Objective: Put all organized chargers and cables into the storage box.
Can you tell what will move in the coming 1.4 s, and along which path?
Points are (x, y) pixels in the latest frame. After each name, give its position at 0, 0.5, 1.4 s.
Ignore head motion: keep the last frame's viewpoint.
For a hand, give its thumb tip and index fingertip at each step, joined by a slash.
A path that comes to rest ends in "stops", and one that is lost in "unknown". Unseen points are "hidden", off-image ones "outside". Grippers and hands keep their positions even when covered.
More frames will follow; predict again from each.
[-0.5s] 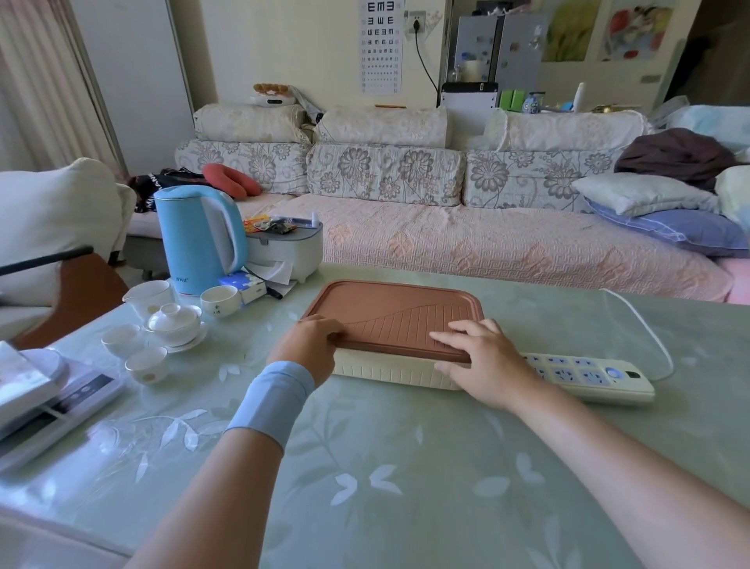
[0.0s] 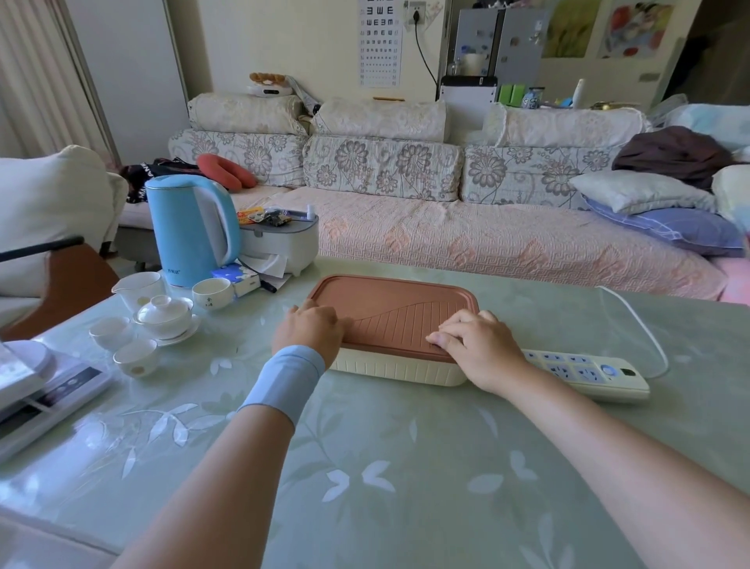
left hand: (346, 316)/(332, 334) (371, 326)/(349, 301) (371, 319)/(333, 293)
right hand: (429, 335)/(433, 343) (411, 344)/(435, 294) (412, 338)/(451, 293)

